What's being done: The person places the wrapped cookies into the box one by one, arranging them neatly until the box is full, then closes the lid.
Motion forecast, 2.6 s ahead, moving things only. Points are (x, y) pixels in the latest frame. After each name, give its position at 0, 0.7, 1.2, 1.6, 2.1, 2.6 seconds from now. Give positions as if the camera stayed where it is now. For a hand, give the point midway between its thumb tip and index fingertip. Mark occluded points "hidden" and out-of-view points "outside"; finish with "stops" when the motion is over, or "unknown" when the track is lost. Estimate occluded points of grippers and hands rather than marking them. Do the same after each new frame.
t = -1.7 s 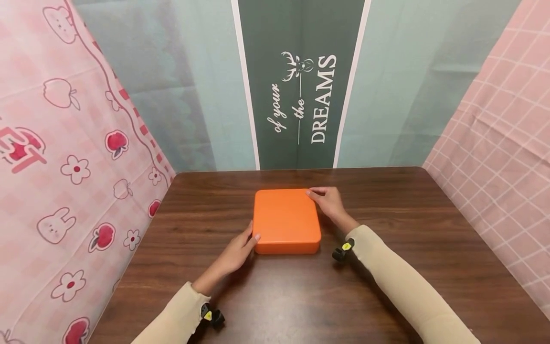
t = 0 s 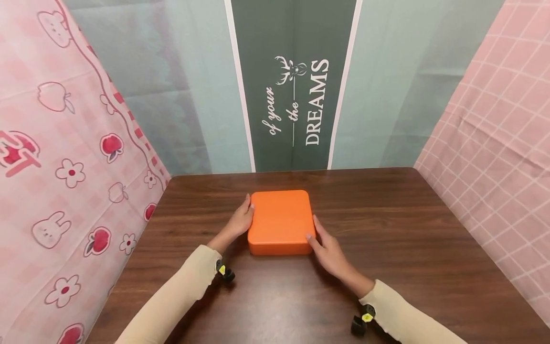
left hand: (256, 200) (260, 209) (261, 209) (267, 210) (267, 210) (265, 205)
right hand: (316, 226) (312, 206) (313, 206) (319, 208) stops

